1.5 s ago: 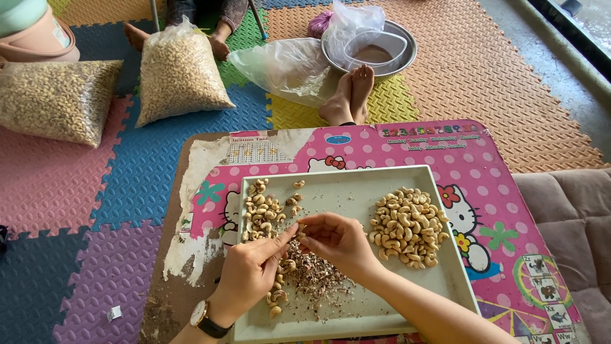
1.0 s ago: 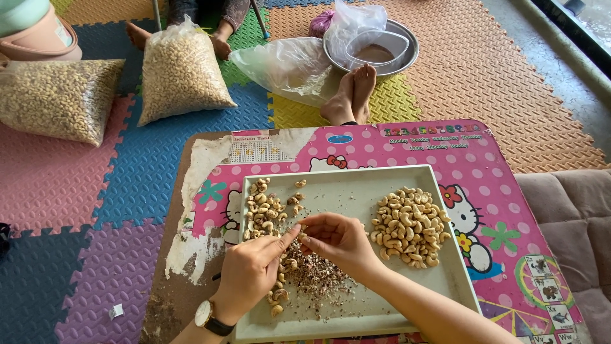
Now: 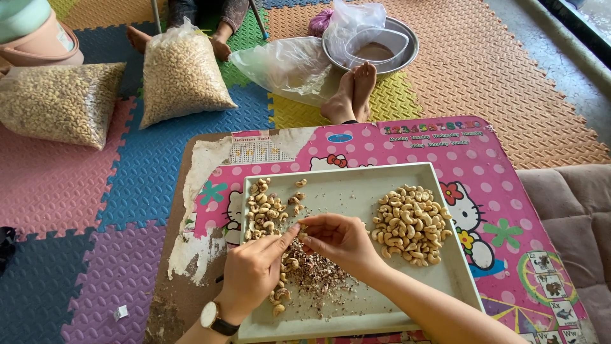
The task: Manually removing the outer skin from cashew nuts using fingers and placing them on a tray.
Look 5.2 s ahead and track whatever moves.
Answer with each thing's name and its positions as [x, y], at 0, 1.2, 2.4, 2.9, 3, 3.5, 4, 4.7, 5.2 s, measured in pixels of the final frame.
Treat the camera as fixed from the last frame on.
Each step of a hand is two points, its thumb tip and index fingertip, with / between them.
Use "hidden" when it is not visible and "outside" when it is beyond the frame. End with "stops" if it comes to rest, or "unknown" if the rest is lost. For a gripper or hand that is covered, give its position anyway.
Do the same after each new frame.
cashew nut: [302, 233] [301, 235] [299, 233] [298, 235] [298, 234] [299, 237] [297, 237] [284, 240] [289, 239]
left hand: [281, 246]/[297, 226] [278, 250]/[294, 223] [285, 246]/[289, 222] [277, 245]/[288, 227] [275, 242]/[289, 226] [293, 250]/[288, 263] [290, 247]/[285, 262] [282, 244]/[283, 240] [285, 250]/[286, 238]
right hand: [308, 246]/[301, 224] [307, 248]/[298, 227] [306, 247]/[297, 226] [307, 248]/[297, 229] [306, 250]/[297, 231] [308, 250]/[297, 232] [305, 251]/[295, 232] [308, 248]/[304, 246] [300, 249]/[296, 239]

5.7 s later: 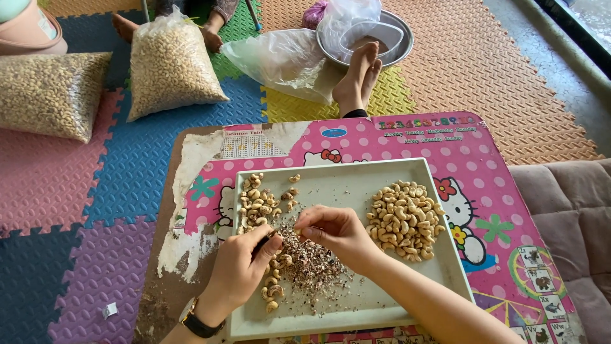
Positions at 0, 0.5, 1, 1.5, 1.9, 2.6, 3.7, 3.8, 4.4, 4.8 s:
small black-handled peeling knife: [262, 244] [268, 246] [269, 245] [248, 228] [254, 229] [254, 242] [251, 255] stops
cashew nut: [295, 178] [295, 178] [295, 178] [295, 178] [295, 178] [283, 205] [291, 234] stops
left hand: [283, 240]/[269, 253] [282, 245]/[281, 236] [282, 246]/[282, 229] [261, 228]/[261, 216] [264, 230]/[264, 219] [271, 238]/[274, 209] [279, 246]/[290, 218] [277, 246]/[290, 217] [276, 248]/[291, 220] [275, 248]/[292, 226]
right hand: [304, 235]/[299, 229] [308, 232]/[298, 224] [306, 235]/[296, 228] [394, 192]/[390, 191] [321, 187]/[312, 178] [293, 219]/[285, 198] [300, 245]/[296, 224] stops

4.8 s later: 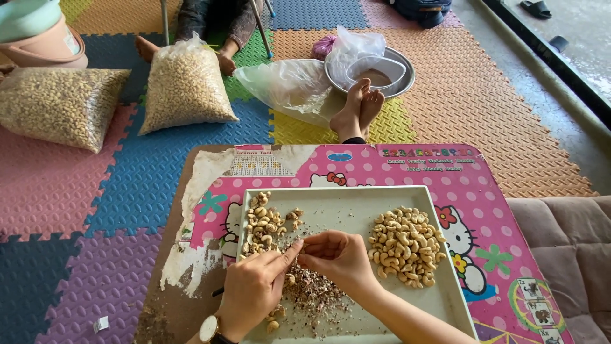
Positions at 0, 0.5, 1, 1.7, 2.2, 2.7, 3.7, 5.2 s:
right hand: [303, 262]/[303, 245] [305, 260]/[303, 243] [306, 260]/[300, 242] [310, 249]/[307, 242] [310, 251]/[307, 242] [313, 249]/[309, 242] [314, 245]/[308, 240] [312, 255]/[302, 240]

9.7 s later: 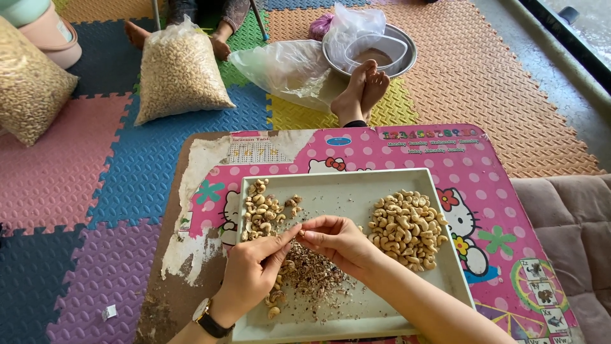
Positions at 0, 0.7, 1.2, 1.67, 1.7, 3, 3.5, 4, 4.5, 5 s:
left hand: [287, 250]/[302, 225] [286, 247]/[300, 220] [280, 249]/[301, 222] [286, 249]/[302, 229] [287, 249]/[303, 229] [287, 252]/[298, 234] [287, 252]/[293, 246] [287, 249]/[296, 224] [286, 255]/[301, 228] [281, 257]/[301, 230]

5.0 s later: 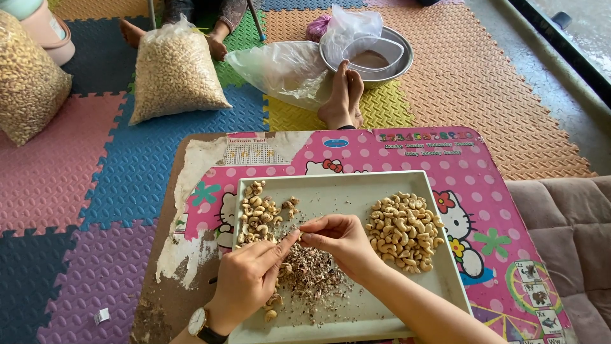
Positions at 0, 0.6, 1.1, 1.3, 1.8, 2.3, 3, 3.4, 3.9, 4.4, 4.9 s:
cashew nut: [299, 235] [297, 238] [300, 237] [301, 236] [300, 235] [300, 237] [303, 239] [304, 245] [306, 245] [304, 243] [302, 241]
left hand: [277, 258]/[298, 230] [281, 253]/[297, 233] [284, 259]/[299, 235] [284, 259]/[300, 234] [281, 255]/[300, 234] [286, 255]/[295, 235] [286, 260]/[302, 237] [291, 263]/[304, 238] [287, 264]/[304, 238] [283, 262]/[305, 237] [288, 259]/[303, 234]
right hand: [308, 239]/[306, 231] [307, 244]/[310, 239] [308, 244]/[316, 241] [311, 242]/[319, 239] [308, 246]/[314, 242] [307, 246]/[312, 236] [309, 246]/[302, 229] [309, 254]/[305, 235] [310, 252]/[307, 236] [307, 251]/[308, 237] [308, 253]/[302, 231]

